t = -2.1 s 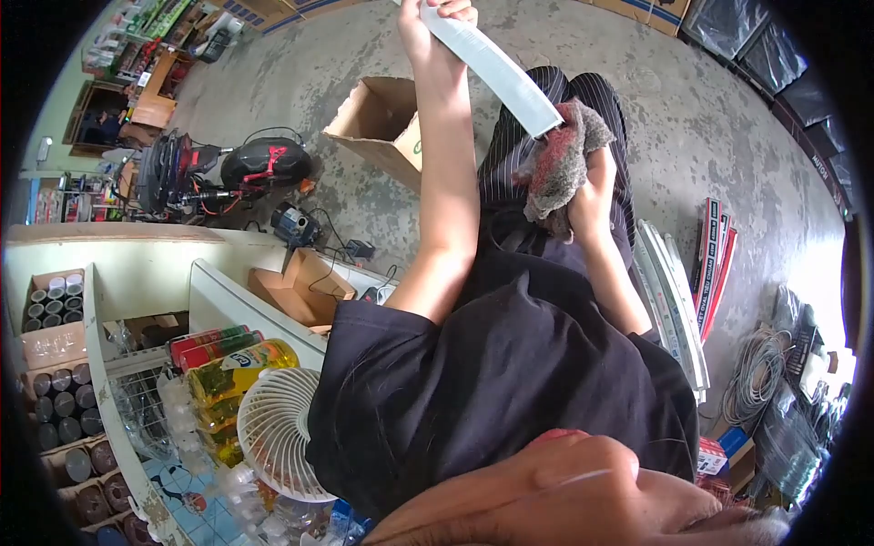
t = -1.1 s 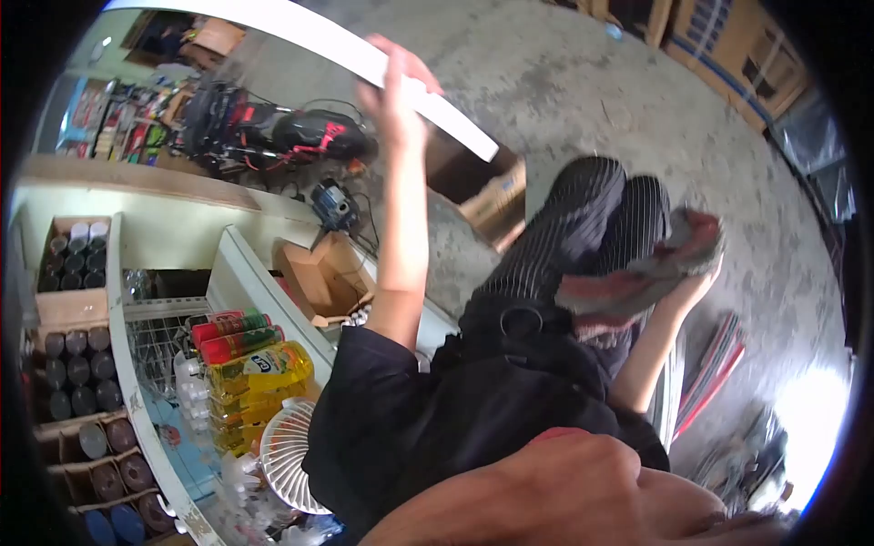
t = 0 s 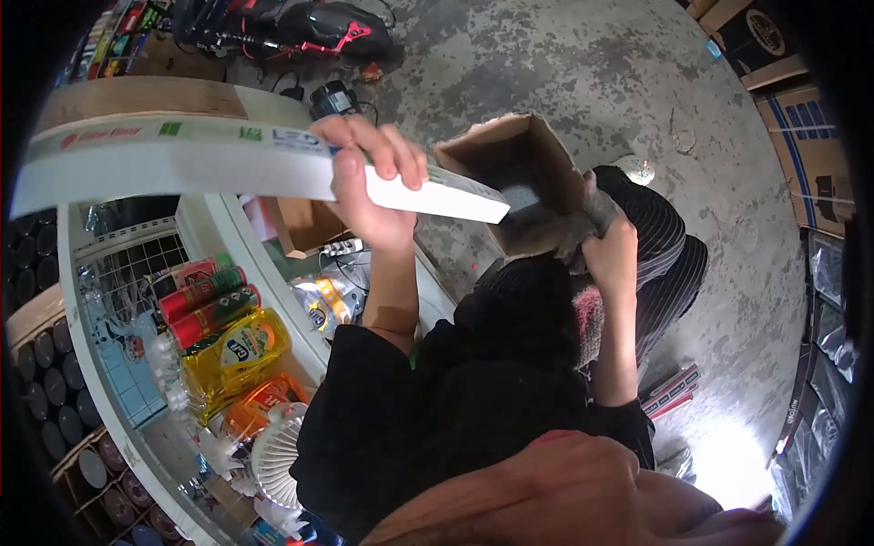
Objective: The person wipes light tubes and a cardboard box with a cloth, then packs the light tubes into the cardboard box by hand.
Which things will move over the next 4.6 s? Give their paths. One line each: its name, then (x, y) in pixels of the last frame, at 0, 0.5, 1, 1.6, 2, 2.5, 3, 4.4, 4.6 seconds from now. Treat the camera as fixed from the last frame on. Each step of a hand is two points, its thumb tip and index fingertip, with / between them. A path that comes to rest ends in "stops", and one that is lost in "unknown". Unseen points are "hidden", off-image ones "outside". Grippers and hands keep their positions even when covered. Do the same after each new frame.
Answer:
long white boxed LED tube: (239, 157) (222, 173) (316, 152) (464, 195) (649, 170) (733, 97) (771, 181) (619, 425) (610, 426)
grey and red cloth: (590, 246) (628, 252) (730, 373) (692, 320) (650, 322) (738, 310) (692, 299) stops
long open-ended cardboard box: (516, 188) (584, 178) (787, 288) (724, 291) (706, 276) stops
left hand: (335, 153)/(355, 137) (249, 171)/(281, 142) (426, 160)/(456, 156) (528, 188)/(534, 199) (665, 176)/(650, 186) (734, 103)/(726, 106) (745, 206)/(741, 185) (702, 340)/(696, 328) (700, 335)/(695, 324)
right hand: (591, 225)/(595, 194) (655, 224)/(659, 205) (787, 408)/(799, 406) (706, 325)/(715, 322) (672, 322)/(668, 330) (741, 320)/(738, 310) (712, 272)/(721, 268) (592, 445)/(612, 441) (585, 452)/(600, 446)

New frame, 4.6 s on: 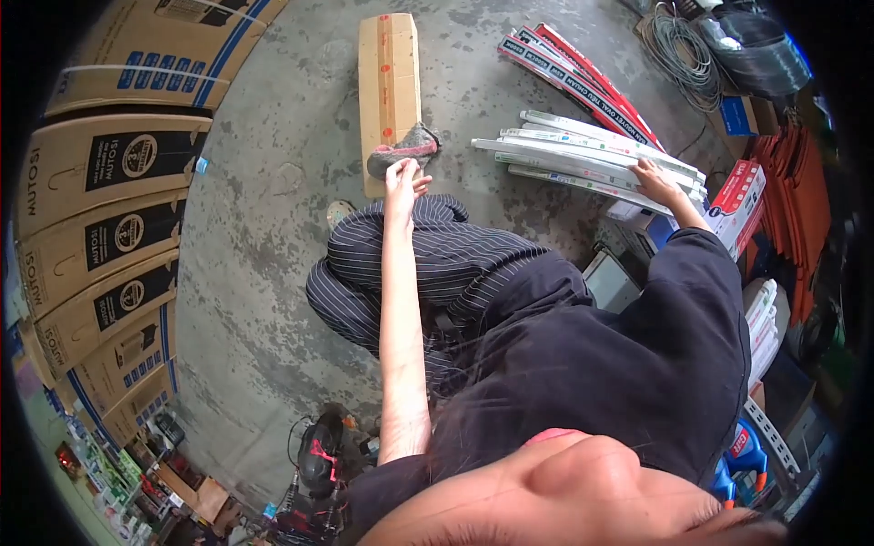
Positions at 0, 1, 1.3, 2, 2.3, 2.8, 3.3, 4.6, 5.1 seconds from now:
grey and red cloth: (406, 150) (406, 150) (406, 150) (389, 156) (358, 140) (253, 179) (256, 281) (241, 215) (229, 335)
long open-ended cardboard box: (391, 98) (391, 98) (391, 98) (392, 95) (369, 91) (311, 150) (305, 251) (275, 294) (254, 306)
left hand: (410, 160)/(409, 159) (401, 162)/(401, 158) (334, 173)/(333, 172) (386, 195)/(384, 194) (337, 163)/(333, 160) (244, 186)/(259, 196) (244, 355)/(262, 344) (276, 443)/(273, 429) (248, 413)/(248, 400)
right hand: (641, 187)/(630, 167) (612, 176)/(607, 147) (428, 170)/(456, 148) (409, 162)/(429, 143) (387, 150)/(396, 146) (291, 189)/(291, 148) (299, 251)/(273, 232) (268, 159)/(248, 150) (281, 288)/(255, 287)

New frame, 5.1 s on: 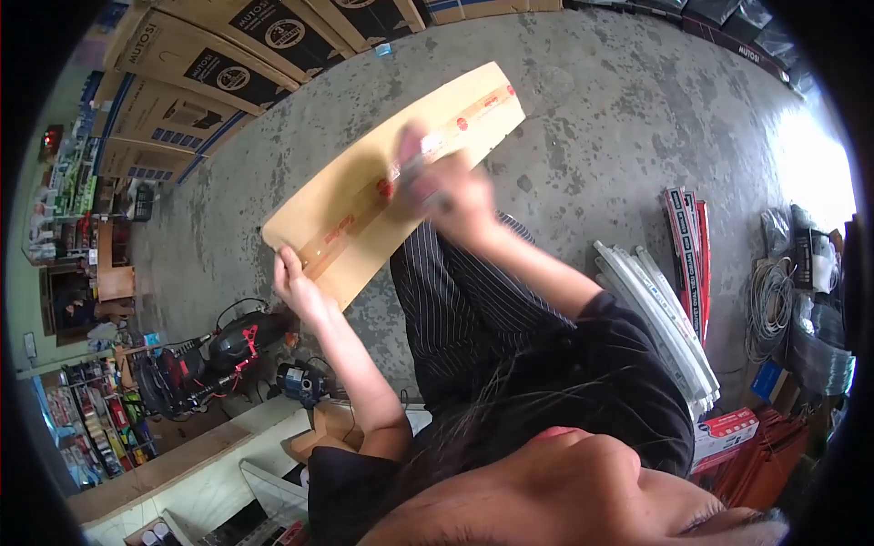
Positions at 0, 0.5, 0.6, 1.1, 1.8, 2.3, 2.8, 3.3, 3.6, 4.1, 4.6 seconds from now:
grey and red cloth: (417, 171) (489, 117) (527, 99) (586, 97) (574, 130) (578, 182) (518, 173) (599, 148) (637, 127) (665, 139) (655, 163)
long open-ended cardboard box: (393, 177) (360, 170) (350, 168) (398, 173) (406, 157) (487, 138) (508, 138) (520, 188) (519, 180) (511, 168) (577, 183)
left hand: (282, 249)/(290, 239) (231, 292)/(239, 273) (219, 310)/(228, 289) (227, 288)/(238, 269) (276, 208)/(283, 197) (386, 127)/(383, 126) (481, 155)/(468, 158) (420, 157)/(427, 169) (410, 154)/(416, 154) (245, 220)/(254, 201) (273, 251)/(278, 231)
right hand: (444, 189)/(438, 167) (496, 125)/(507, 103) (544, 92)/(552, 81) (568, 104)/(577, 95) (560, 112)/(573, 102) (569, 162)/(580, 155) (494, 166)/(508, 148) (568, 153)/(585, 140) (596, 139)/(607, 118) (644, 124)/(647, 122) (577, 161)/(614, 131)

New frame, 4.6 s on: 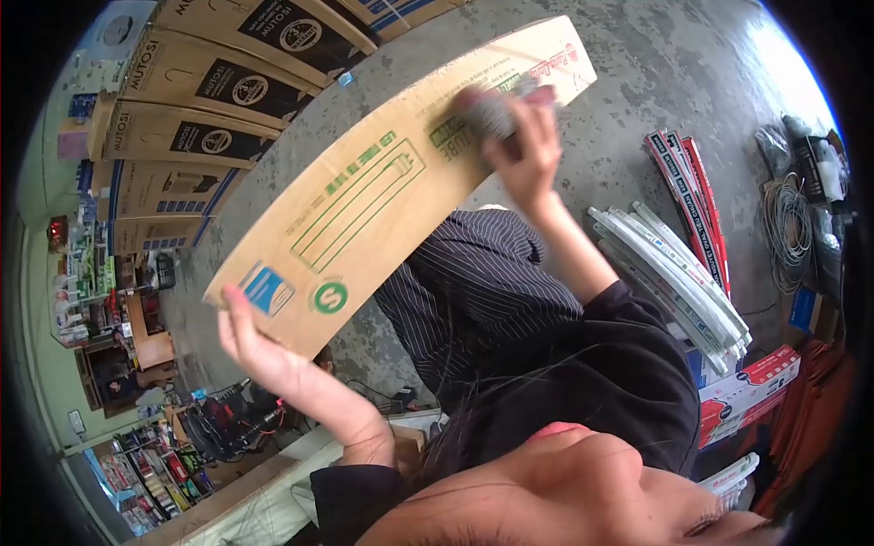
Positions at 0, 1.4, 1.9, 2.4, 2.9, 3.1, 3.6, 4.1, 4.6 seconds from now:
grey and red cloth: (494, 112) (515, 156) (632, 161) (526, 143) (498, 144) (486, 142) (542, 128) (439, 177) (577, 128)
long open-ended cardboard box: (396, 171) (384, 232) (502, 178) (507, 151) (492, 151) (506, 145) (489, 177) (450, 186) (379, 243)
left hand: (224, 288)/(234, 273) (269, 386)/(257, 363) (371, 174)/(376, 176) (489, 112)/(489, 118) (458, 130)/(453, 125) (467, 118)/(469, 123) (384, 163)/(392, 158) (310, 204)/(321, 195) (187, 360)/(197, 332)
right hand: (489, 136)/(504, 95) (537, 171)/(533, 145) (630, 167)/(639, 158) (526, 150)/(539, 132) (493, 155)/(510, 132) (475, 157)/(498, 131) (539, 132)/(560, 116) (436, 194)/(435, 155) (573, 110)/(583, 104)

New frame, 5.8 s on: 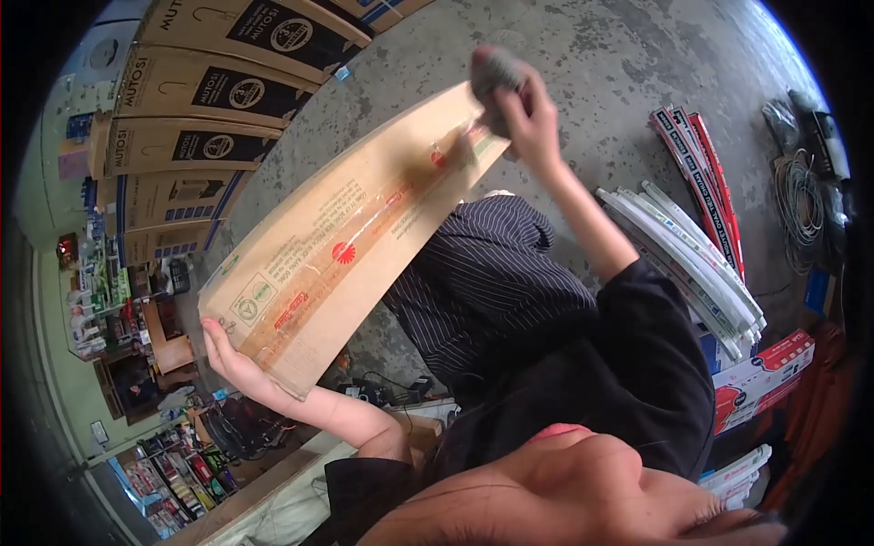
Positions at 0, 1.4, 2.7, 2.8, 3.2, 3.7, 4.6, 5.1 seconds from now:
grey and red cloth: (494, 85) (403, 130) (467, 130) (494, 113) (603, 151) (660, 118) (606, 162) (607, 93)
long open-ended cardboard box: (358, 232) (407, 190) (473, 157) (459, 168) (397, 186) (576, 70) (554, 113) (534, 59)
left hand: (200, 325)/(210, 302) (247, 236)/(267, 210) (414, 155)/(425, 163) (362, 183)/(380, 189) (216, 333)/(222, 305) (371, 146)/(373, 142) (479, 97)/(496, 90) (423, 30)/(435, 17)
right hand: (498, 97)/(510, 71) (416, 143)/(415, 110) (474, 145)/(483, 118) (498, 125)/(509, 102) (604, 122)/(600, 128) (705, 71)/(684, 51) (591, 109)/(594, 105) (593, 27)/(587, 22)

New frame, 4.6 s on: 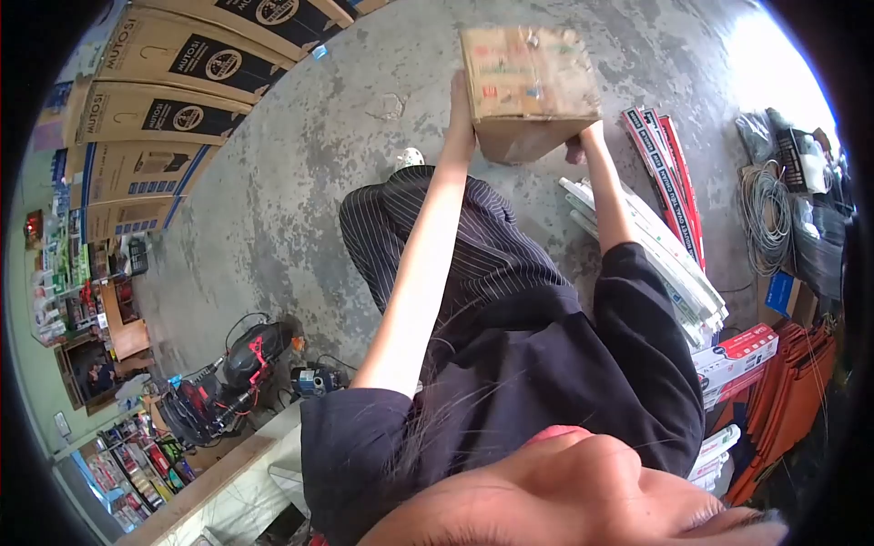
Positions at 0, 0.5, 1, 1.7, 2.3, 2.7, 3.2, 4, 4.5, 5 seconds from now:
grey and red cloth: (575, 147) (582, 81) (574, 103) (596, 150) (653, 103) (605, 104) (690, 305) (644, 377) (650, 351) (607, 391)
long open-ended cardboard box: (529, 96) (517, 41) (532, 50) (527, 71) (597, 82) (608, 116) (610, 106) (610, 136) (605, 149) (616, 147)
left hand: (459, 71)/(475, 67) outside (433, 34)/(449, 25) (475, 84)/(468, 77) (588, 95)/(586, 80) (590, 148)/(591, 134) (605, 98)/(603, 84) (601, 138)/(598, 127) (582, 158)/(595, 138) (584, 142)/(598, 118)
right hand: (565, 96)/(568, 94) (577, 20)/(572, 15) (576, 40)/(568, 38) (593, 99)/(589, 87) (679, 76)/(677, 74) (602, 74)/(613, 69) (725, 304)/(725, 301) (669, 390)/(668, 387) (668, 330)/(668, 342) (624, 363)/(629, 372)

